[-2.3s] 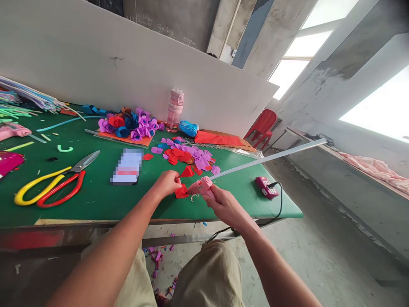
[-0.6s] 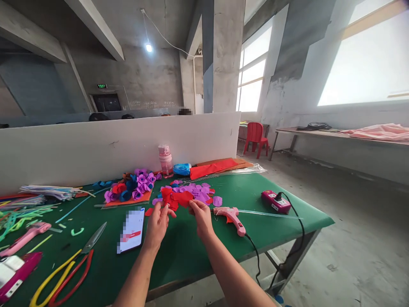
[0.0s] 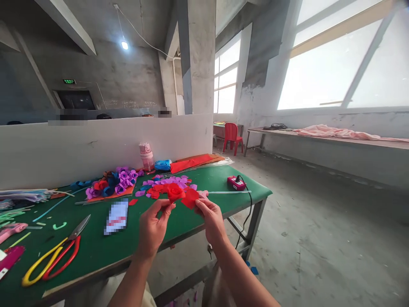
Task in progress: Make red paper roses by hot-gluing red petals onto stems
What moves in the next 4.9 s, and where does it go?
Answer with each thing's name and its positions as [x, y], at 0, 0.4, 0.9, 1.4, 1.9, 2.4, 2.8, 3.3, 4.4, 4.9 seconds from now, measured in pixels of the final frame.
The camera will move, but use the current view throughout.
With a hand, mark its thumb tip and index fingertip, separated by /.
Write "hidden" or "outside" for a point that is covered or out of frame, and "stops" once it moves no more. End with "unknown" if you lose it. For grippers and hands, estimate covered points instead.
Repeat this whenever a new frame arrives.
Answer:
red paper rose: [174, 193] [179, 250] [164, 237] [164, 231] [171, 230] [174, 229] [175, 229] [177, 233] stops
red paper petal: [190, 198] [191, 221] [194, 217] [183, 218] [181, 219] [181, 218] [182, 218] [182, 221] hidden hidden
left hand: [173, 206]/[173, 207] [171, 254]/[175, 256] [173, 246]/[176, 247] [177, 244]/[177, 241] [180, 244]/[180, 243] [181, 245]/[181, 245] [183, 246]/[182, 245] [183, 245]/[184, 245] stops
right hand: [196, 200]/[193, 205] [200, 230]/[196, 233] [201, 226]/[196, 233] [194, 227]/[188, 234] [190, 229]/[183, 236] [189, 231]/[184, 240] [190, 231]/[186, 238] [188, 232]/[184, 238] [184, 235]/[176, 239] [185, 236]/[176, 235]

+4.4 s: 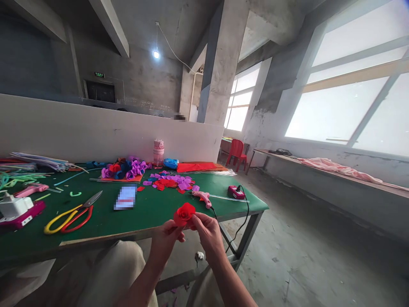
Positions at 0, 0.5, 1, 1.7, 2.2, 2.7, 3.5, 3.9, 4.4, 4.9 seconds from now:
red paper rose: [184, 215] [184, 214] [185, 213] [187, 216] [187, 216] [184, 216] [190, 214] [187, 235] [184, 237] [187, 217]
left hand: [185, 224]/[185, 226] [186, 224]/[185, 227] [189, 227]/[188, 229] [191, 228]/[190, 231] [191, 229]/[189, 230] [191, 227]/[188, 230] [189, 228]/[188, 227] [173, 217]/[180, 228] [179, 224]/[177, 231] [183, 224]/[182, 225]
right hand: [191, 214]/[183, 217] [192, 216]/[183, 215] [194, 222]/[188, 217] [190, 221]/[188, 219] [190, 221]/[186, 220] [189, 221]/[186, 220] [192, 221]/[191, 215] [194, 243]/[191, 234] [191, 246]/[189, 239] [193, 225]/[193, 224]

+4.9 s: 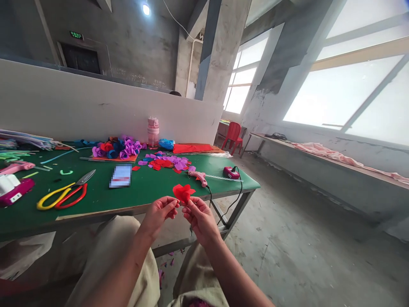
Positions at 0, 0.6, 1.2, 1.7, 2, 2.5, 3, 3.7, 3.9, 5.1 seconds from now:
pink hot glue gun: [199, 177] [199, 177] [199, 177] [199, 177] [199, 177] [199, 177] [200, 179] [202, 185] [198, 189] hidden
red paper rose: [183, 194] [180, 193] [178, 191] [177, 190] [178, 190] [163, 182] [159, 183] stops
left hand: [179, 200]/[179, 202] [182, 201]/[180, 196] [183, 202]/[184, 197] [183, 201]/[182, 196] [183, 201]/[183, 195] [170, 193]/[168, 188] [166, 190]/[163, 188] [163, 190]/[161, 186] stops
right hand: [189, 201]/[189, 200] [187, 200]/[186, 200] [185, 201]/[186, 202] [183, 202]/[184, 203] [183, 202]/[186, 203] [204, 181]/[204, 183] unknown

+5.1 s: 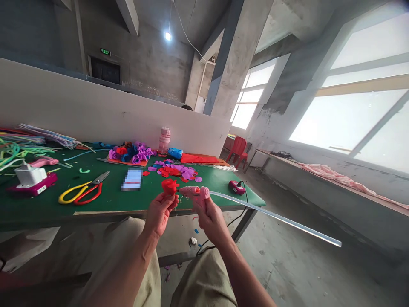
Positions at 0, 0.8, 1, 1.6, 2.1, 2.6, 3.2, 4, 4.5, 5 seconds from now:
pink hot glue gun: hidden [198, 195] [198, 195] [197, 195] [196, 199] [193, 198] [194, 198] [193, 199] [209, 189] [213, 188]

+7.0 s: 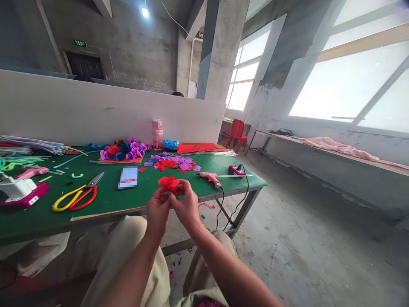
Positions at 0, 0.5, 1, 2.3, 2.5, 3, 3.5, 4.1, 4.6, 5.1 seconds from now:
red paper rose: [169, 184] [170, 184] [168, 185] [181, 190] [183, 196] [185, 208] [194, 227] [199, 251] [183, 239] [181, 204]
left hand: [176, 194]/[173, 187] [178, 193]/[174, 189] [176, 194]/[173, 187] [186, 202]/[182, 191] [189, 210]/[185, 197] [190, 224]/[185, 205] [193, 238]/[193, 229] [192, 251]/[190, 246] [187, 244]/[185, 240] [186, 215]/[181, 205]
right hand: [172, 194]/[174, 184] [174, 193]/[176, 184] [184, 193]/[177, 188] [183, 206]/[183, 199] [184, 210]/[183, 207] [184, 222]/[184, 216] [217, 212]/[205, 214] [210, 239]/[201, 242] [214, 226]/[202, 233] [184, 223]/[187, 212]

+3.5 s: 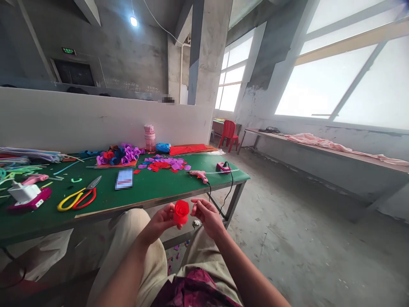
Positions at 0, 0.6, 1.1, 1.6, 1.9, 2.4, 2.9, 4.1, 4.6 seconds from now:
red paper rose: [181, 212] [185, 229] [172, 222] [171, 197] [178, 199] [175, 201] hidden [173, 204] [174, 204]
left hand: [179, 220]/[180, 214] [179, 231]/[179, 228] [175, 226]/[174, 224] [175, 206]/[172, 198] [179, 208]/[176, 202] [181, 210]/[181, 200] unknown
right hand: [199, 200]/[191, 203] [190, 217]/[186, 223] [194, 209]/[187, 216] [173, 212]/[176, 202] [178, 208]/[178, 205] [180, 208]/[178, 207] [194, 198]/[185, 200] [184, 204]/[181, 207] [185, 203]/[185, 208]

